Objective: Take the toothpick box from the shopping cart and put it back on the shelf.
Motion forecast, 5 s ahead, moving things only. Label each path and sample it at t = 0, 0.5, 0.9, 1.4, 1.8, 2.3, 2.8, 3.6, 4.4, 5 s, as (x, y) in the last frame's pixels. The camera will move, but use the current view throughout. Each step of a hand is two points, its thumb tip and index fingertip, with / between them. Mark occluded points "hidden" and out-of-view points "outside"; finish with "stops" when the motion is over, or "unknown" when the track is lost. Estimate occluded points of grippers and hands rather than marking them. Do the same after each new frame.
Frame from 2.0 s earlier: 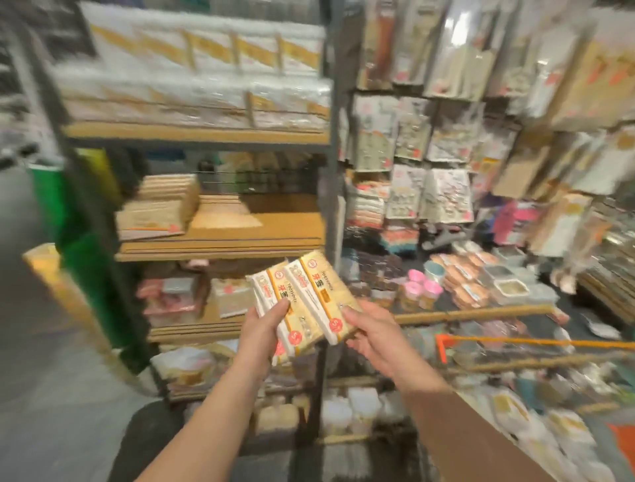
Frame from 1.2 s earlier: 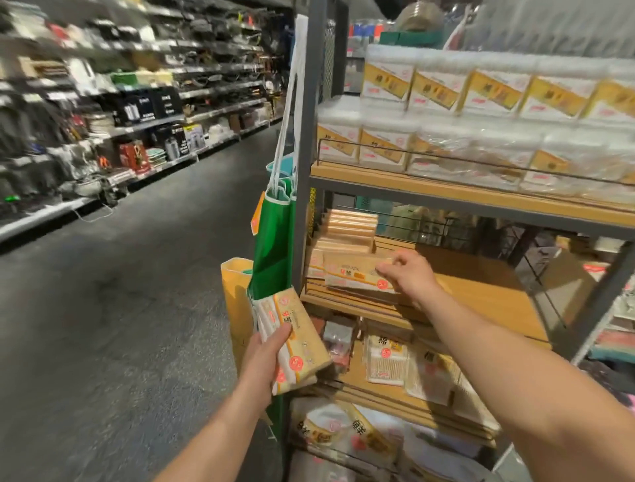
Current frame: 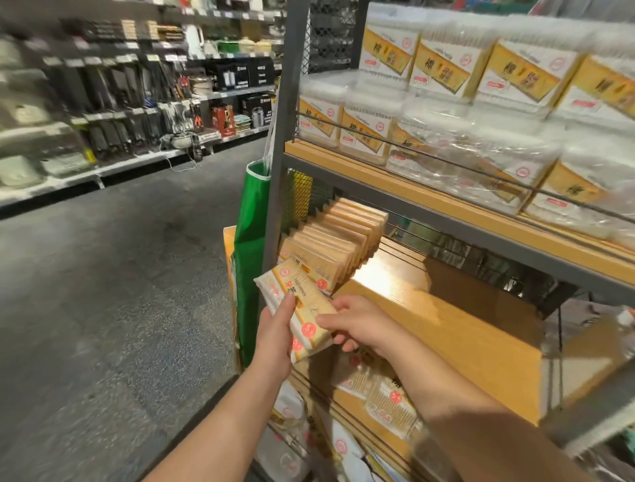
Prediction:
yellow toothpick box: (301, 301) (327, 262) (310, 268) (311, 274) (306, 274) stops
yellow toothpick box: (303, 340) (280, 309) (270, 316) (274, 312) (280, 312) (302, 308) (384, 288) (407, 253) (408, 239) (416, 243)
left hand: (295, 294)/(296, 293) (277, 293)/(278, 290) (264, 301)/(266, 295) (271, 296)/(274, 292) (268, 294)/(277, 294) (283, 291)/(299, 288) (364, 274)/(375, 272) (388, 260)/(384, 263) (390, 271)/(394, 273) (517, 380)/(519, 387)
right hand: (314, 319)/(321, 313) (345, 271)/(351, 260) (326, 273)/(336, 260) (324, 280)/(347, 263) (316, 283)/(333, 268) (332, 262)/(339, 259) (391, 296)/(390, 297) (425, 259)/(437, 250) (428, 246)/(438, 254) (539, 424)/(541, 419)

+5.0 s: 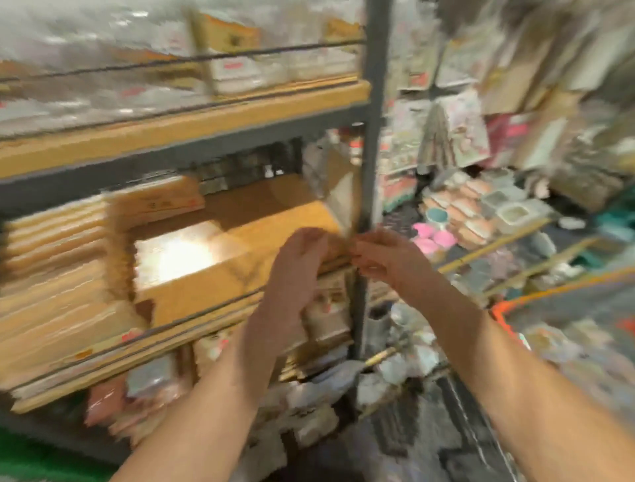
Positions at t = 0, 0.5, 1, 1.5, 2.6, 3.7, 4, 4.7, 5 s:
yellow toothpick box: hidden (523, 388) (523, 388) (520, 358) (513, 382) (529, 365) (529, 363) (506, 350) (499, 352)
yellow toothpick box: hidden hidden (532, 440) (532, 440) (535, 441) (596, 375) (562, 361) (533, 363) (524, 366)
left hand: (327, 238)/(331, 241) outside (578, 346)/(582, 350) (530, 351)/(530, 350) (539, 366)/(520, 369) (546, 345)/(535, 352) (565, 343)/(541, 354) (537, 356)/(528, 350) (532, 357)/(515, 354)
right hand: (355, 248)/(353, 244) outside outside (526, 387)/(526, 392) (550, 431)/(553, 428) (612, 390)/(603, 383) (573, 373)/(567, 365) (543, 410)/(540, 426) (523, 410)/(525, 421)

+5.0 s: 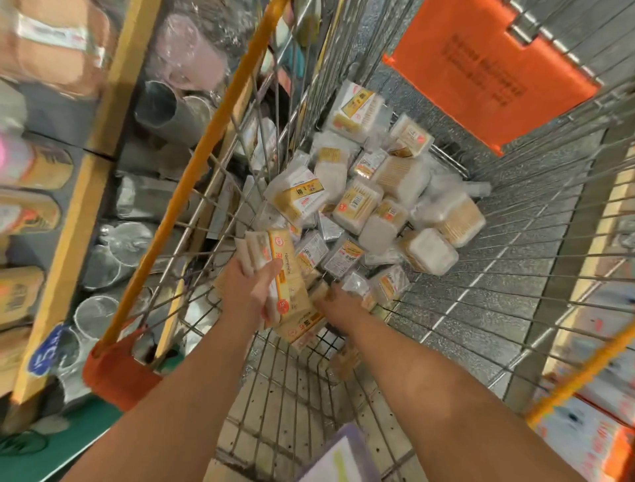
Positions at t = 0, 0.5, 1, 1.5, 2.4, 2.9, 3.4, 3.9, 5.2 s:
yellow toothpick box: (250, 263) (253, 264) (252, 280) outside hidden hidden hidden hidden hidden
yellow toothpick box: (278, 273) (283, 275) (287, 307) outside hidden hidden hidden hidden hidden
pair of yellow toothpick boxes: (305, 323) (311, 329) (358, 310) outside hidden hidden hidden hidden hidden
left hand: (278, 259)/(262, 260) (287, 261)/(273, 259) (296, 272)/(277, 263) outside/(182, 463) unknown
right hand: (311, 301)/(327, 287) (323, 315)/(333, 306) (367, 289)/(374, 305) outside unknown

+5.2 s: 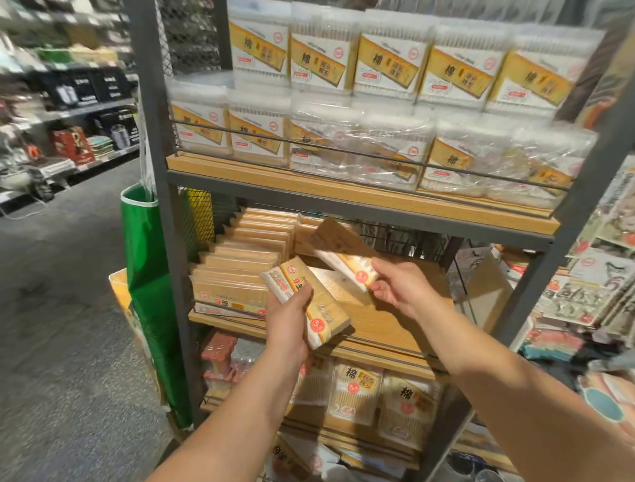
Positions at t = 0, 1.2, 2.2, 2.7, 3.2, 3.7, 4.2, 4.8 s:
yellow toothpick box: (307, 301) (305, 294) (318, 259) (313, 258) hidden hidden hidden hidden
yellow toothpick box: (344, 254) (320, 242) (320, 242) (320, 242) hidden hidden hidden hidden
left hand: (311, 289)/(300, 283) (299, 288)/(294, 277) (302, 299)/(310, 302) (418, 355)/(414, 360) outside outside outside outside
right hand: (369, 265)/(366, 273) (332, 274)/(326, 290) (338, 256)/(350, 252) (442, 347)/(452, 342) unknown

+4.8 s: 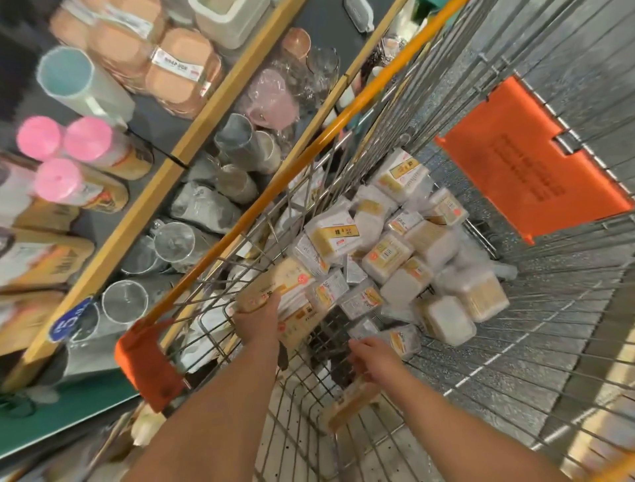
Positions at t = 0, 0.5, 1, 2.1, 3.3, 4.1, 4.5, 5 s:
yellow toothpick box: (289, 285) (283, 282) (327, 299) (372, 295) hidden hidden hidden hidden
yellow toothpick box: (298, 313) (295, 300) (336, 329) (366, 323) outside hidden outside outside
yellow toothpick box: (256, 290) (256, 290) (256, 290) (279, 287) hidden hidden hidden hidden
left hand: (280, 292)/(252, 310) (291, 284)/(275, 296) (326, 316)/(316, 309) (279, 293)/(268, 306) unknown
right hand: (349, 341)/(350, 353) (357, 336)/(355, 346) (363, 291)/(363, 296) (391, 292)/(393, 287) unknown

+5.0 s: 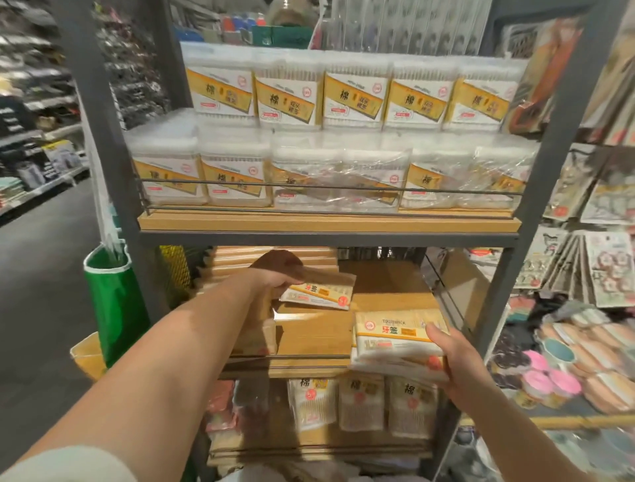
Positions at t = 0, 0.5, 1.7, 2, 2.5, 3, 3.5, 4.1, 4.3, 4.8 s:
yellow toothpick box: (399, 335) (383, 322) (396, 283) (363, 301) (307, 304) (307, 292) stops
yellow toothpick box: (397, 367) (378, 354) (349, 324) (289, 331) (240, 345) (278, 334) (331, 316) (299, 321) (302, 322) (316, 338)
yellow toothpick box: (317, 289) (305, 297) (300, 289) stops
left hand: (304, 279)/(303, 272) (292, 288)/(285, 282) (335, 315)/(326, 300) (274, 320)/(268, 307) (224, 332)/(218, 317) (263, 320)/(258, 304) (290, 298)/(284, 269) (272, 324)/(274, 316) (282, 313)/(286, 312) (500, 413)/(504, 412)
right hand: (422, 325)/(414, 324) (405, 308)/(405, 301) (421, 286)/(411, 286) (380, 301)/(385, 302) (322, 306)/(333, 305) (349, 282)/(346, 304) (355, 302)/(355, 299) (325, 309)/(341, 304) (332, 305)/(350, 300) (553, 423)/(557, 432)

